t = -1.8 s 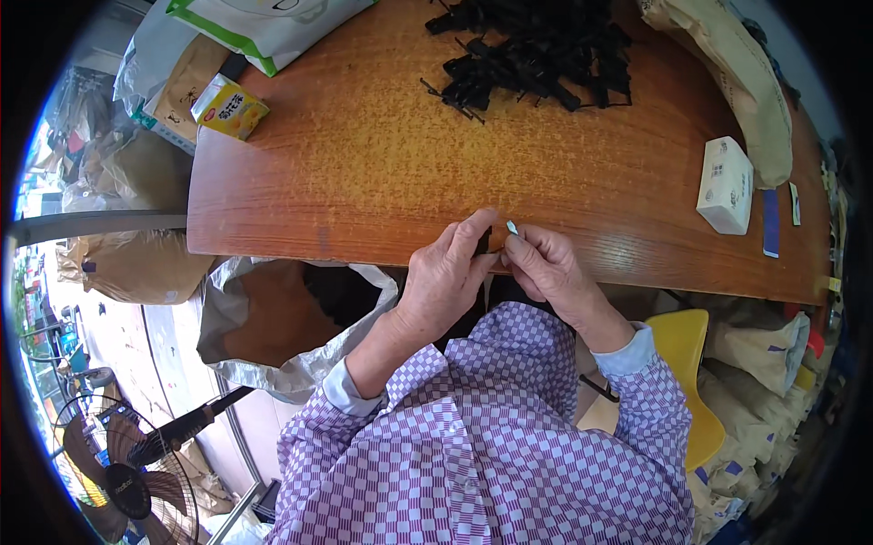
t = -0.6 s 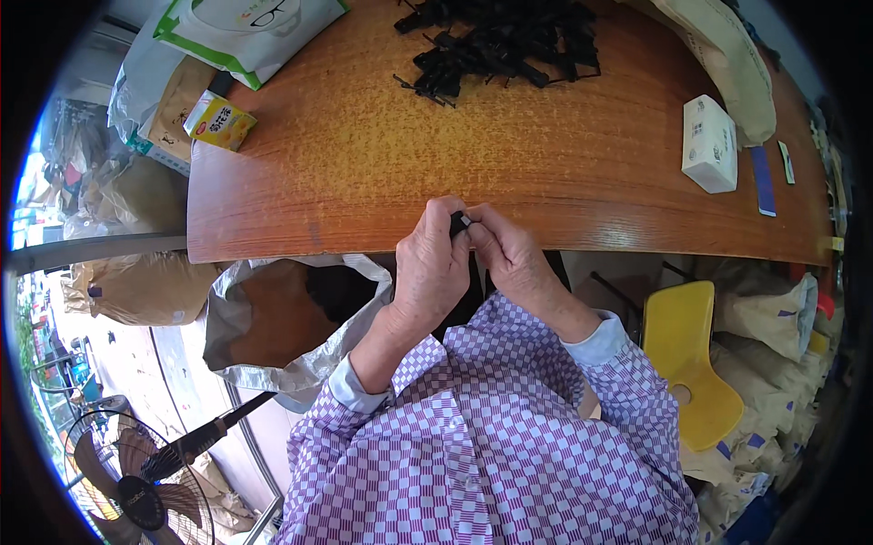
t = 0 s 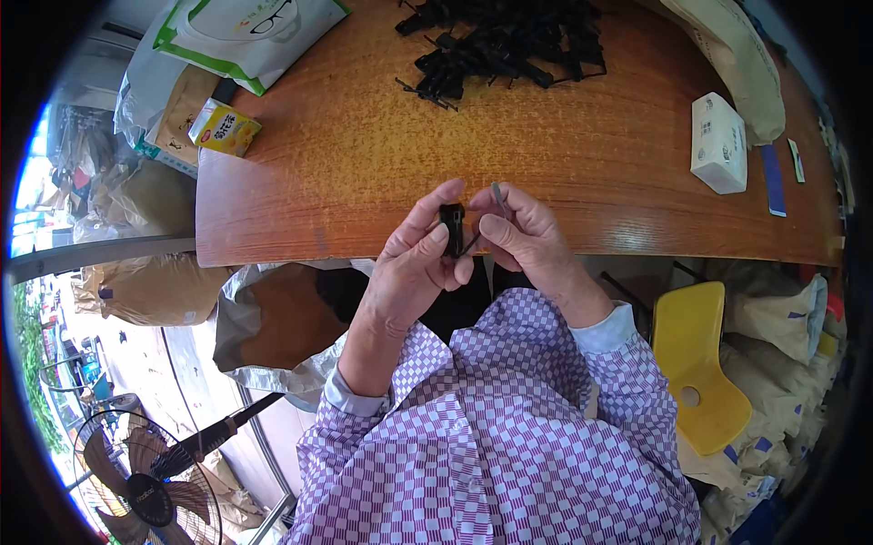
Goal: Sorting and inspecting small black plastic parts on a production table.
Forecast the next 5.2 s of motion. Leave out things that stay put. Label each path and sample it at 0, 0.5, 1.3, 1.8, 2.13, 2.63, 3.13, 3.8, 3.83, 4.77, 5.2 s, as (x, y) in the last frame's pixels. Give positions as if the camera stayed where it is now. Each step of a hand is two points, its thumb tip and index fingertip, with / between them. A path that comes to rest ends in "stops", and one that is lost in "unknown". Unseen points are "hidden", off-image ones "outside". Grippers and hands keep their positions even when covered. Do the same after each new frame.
small metal blade: (498, 196) (493, 204) (446, 219) (461, 95) (467, 164) (463, 195) (460, 228) (462, 212) (462, 212) (499, 200) (459, 218)
small black plastic part: (452, 229) (469, 233) (444, 215) hidden hidden hidden hidden hidden hidden hidden hidden
small black plastic part: (435, 89) (435, 89) (435, 89) (440, 88) (432, 132) (463, 210) (444, 225) (449, 214) (450, 213) (477, 238) (439, 222)
left hand: (439, 224)/(448, 183) (476, 246)/(486, 202) (439, 231)/(441, 189) (311, 300)/(306, 273) (391, 240)/(371, 193) (459, 217)/(462, 185) (462, 240)/(448, 212) (456, 223)/(446, 198) (456, 221)/(447, 198) (463, 239)/(483, 200) (451, 238)/(447, 197)
right hand: (487, 213)/(474, 209) (478, 225)/(467, 214) (451, 223)/(431, 214) (458, 110)/(475, 104) (471, 165)/(483, 179) (499, 235)/(500, 225) (469, 231)/(462, 230) (468, 222)/(461, 214) (467, 221)/(459, 214) (491, 223)/(477, 222) (472, 219)/(450, 213)

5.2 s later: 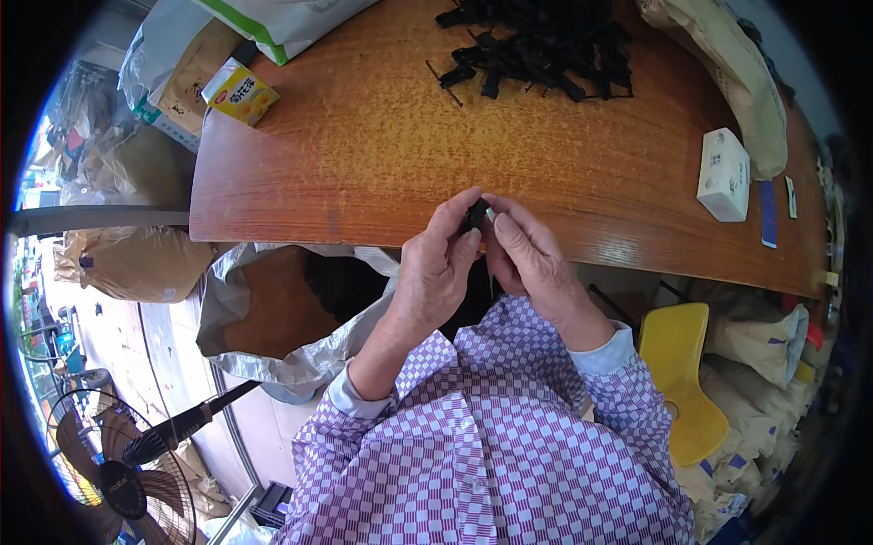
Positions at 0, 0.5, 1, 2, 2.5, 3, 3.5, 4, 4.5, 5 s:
small metal blade: (490, 215) (448, 210) (473, 218) (522, 236) (486, 226) (527, 208) (544, 213) (511, 227) (471, 222) hidden
small black plastic part: (476, 217) (434, 204) (312, 293) hidden hidden hidden hidden hidden hidden hidden
small black plastic part: (456, 76) (456, 76) (465, 74) (506, 226) (476, 229) (463, 207) (524, 247) (503, 226) (462, 218) (352, 247)
left hand: (476, 235)/(478, 193) (442, 224)/(442, 185) (318, 299)/(311, 270) (515, 244)/(504, 214) (481, 237)/(475, 212) (464, 212)/(464, 171) (515, 246)/(536, 209) (494, 243)/(502, 201) (458, 237)/(464, 192) (361, 262)/(357, 230)
right hand: (504, 218)/(478, 210) (454, 214)/(434, 202) (464, 102)/(482, 94) (533, 241)/(523, 236) (493, 232)/(486, 231) (515, 219)/(505, 204) (534, 238)/(511, 227) (525, 228)/(498, 215) (480, 228)/(458, 211) (438, 204)/(423, 175)

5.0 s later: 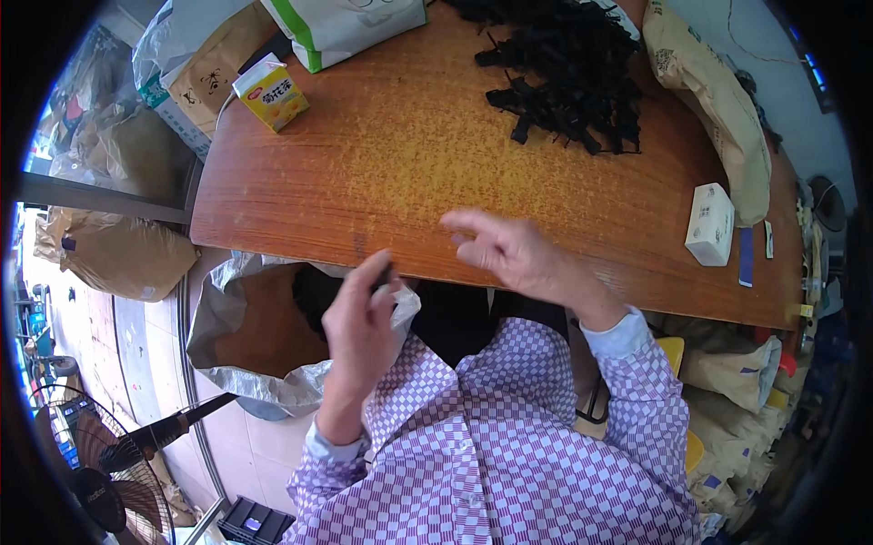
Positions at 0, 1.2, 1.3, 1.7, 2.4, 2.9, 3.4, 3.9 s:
small metal blade: hidden (566, 102) (605, 115) (589, 157) (549, 290) (522, 364) (512, 355) (509, 348)
small black plastic part: hidden hidden (576, 123) (568, 167) (536, 307) (515, 358) (509, 353) (493, 342)
small black plastic part: hidden hidden hidden (540, 156) (526, 184) stops
left hand: (384, 290)/(384, 258) (436, 273)/(446, 240) (468, 268)/(480, 220) (533, 252)/(525, 175) (525, 328)/(536, 281) (511, 371)/(522, 341) (505, 365)/(518, 342) (486, 354)/(492, 325)
right hand: (469, 241)/(453, 210) (546, 115)/(545, 116) (589, 116)/(588, 123) (577, 168)/(571, 172) (538, 308)/(531, 307) (535, 372)/(516, 344) (517, 364)/(507, 336) (511, 357)/(505, 333)

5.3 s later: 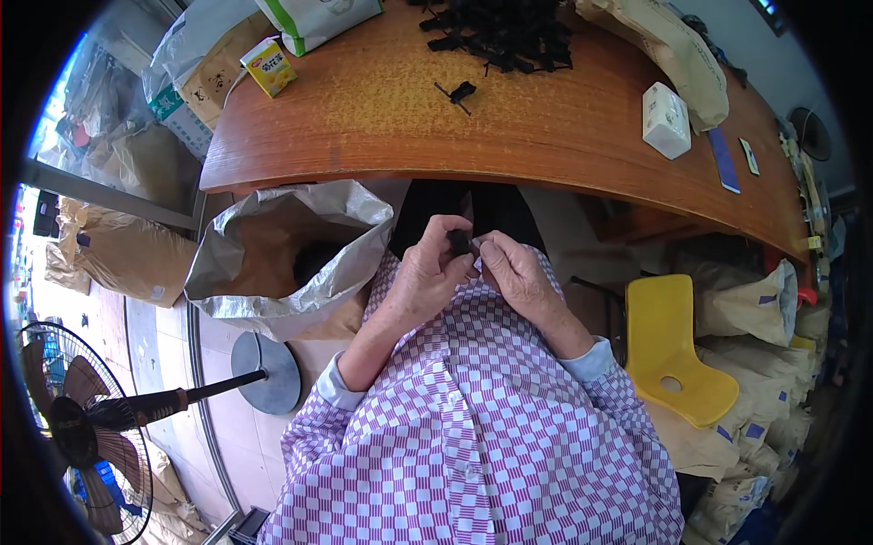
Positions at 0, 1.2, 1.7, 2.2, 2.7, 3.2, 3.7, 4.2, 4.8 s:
small metal blade: (476, 244) hidden (492, 216) (483, 234) (473, 237) (495, 225) (495, 223) (495, 221) (447, 225)
small black plastic part: (462, 91) (463, 96) (446, 206) (476, 229) (469, 240) (449, 220) (492, 256) (477, 240) (434, 224)
left hand: (469, 259)/(470, 226) (329, 223)/(312, 195) (449, 212)/(449, 184) (480, 245)/(475, 217) (468, 253)/(469, 226) (452, 228)/(453, 201) (481, 249)/(502, 224) (472, 256)/(481, 221) (440, 239)/(440, 203)
right hand: (480, 250)/(474, 253) (466, 114)/(482, 112) (481, 227)/(483, 232) (498, 241)/(491, 237) (478, 243)/(471, 242) (489, 235)/(481, 230) (504, 244)/(484, 233) (484, 232)/(474, 222) (453, 228)/(435, 219)

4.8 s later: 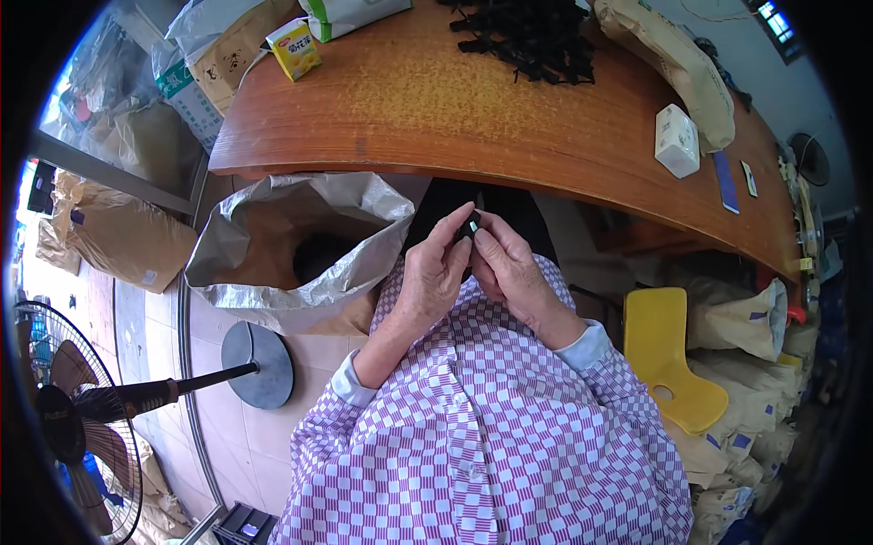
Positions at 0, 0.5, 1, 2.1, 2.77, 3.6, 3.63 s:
small metal blade: (473, 228) (431, 192) (471, 156) (508, 139) (518, 137) hidden hidden
small black plastic part: (468, 225) (427, 195) (466, 153) (499, 140) (496, 146) (400, 179) (379, 186)
left hand: (465, 240)/(468, 205) (428, 211)/(429, 175) (466, 170)/(460, 138) (498, 146)/(495, 126) (495, 165)/(494, 123) (419, 185)/(417, 161) (393, 190)/(391, 167)
right hand: (480, 230)/(461, 221) (441, 193)/(423, 180) (477, 156)/(457, 154) (516, 133)/(494, 136) (500, 153)/(508, 145) (538, 119)/(544, 107) (546, 112)/(553, 97)

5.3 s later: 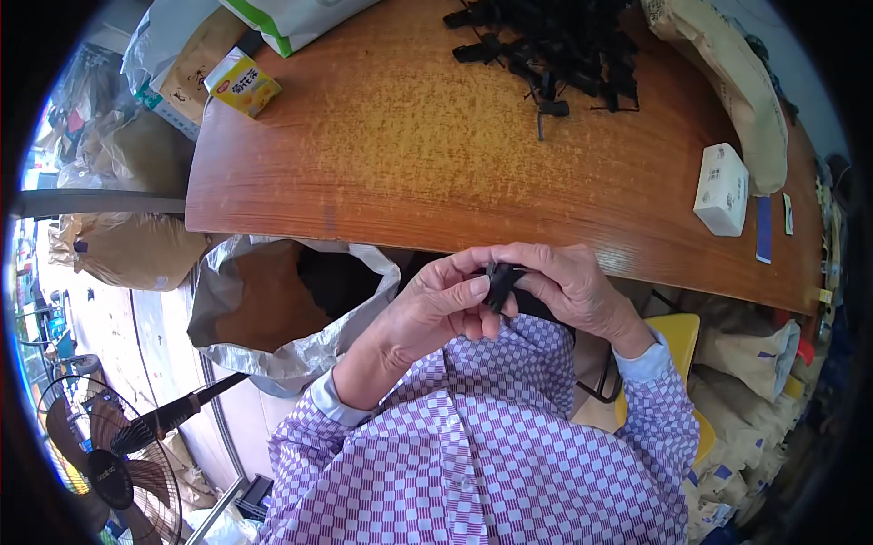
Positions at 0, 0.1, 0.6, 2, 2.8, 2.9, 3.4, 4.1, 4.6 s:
small metal blade: hidden hidden (492, 261) (542, 246) (494, 254) (485, 251) (473, 224) hidden hidden
small black plastic part: (501, 285) (494, 273) (485, 255) (508, 270) (481, 250) (474, 247) (452, 228) (464, 268) hidden
small black plastic part: (552, 108) (552, 108) (552, 108) (552, 108) (552, 108) (552, 108) (552, 108) (537, 210) (535, 260)
left hand: (478, 275)/(506, 259) (486, 280)/(497, 247) (485, 273)/(489, 232) (506, 274)/(516, 235) (489, 264)/(490, 241) (484, 261)/(483, 239) (457, 231)/(454, 222) (493, 210)/(508, 203) (518, 251)/(535, 235)
right hand: (513, 300)/(494, 264) (515, 275)/(509, 237) (499, 265)/(486, 242) (534, 264)/(523, 264) (500, 260)/(490, 259) (494, 256)/(483, 253) (484, 221)/(472, 210) (556, 213)/(553, 185) (542, 257)/(543, 234)

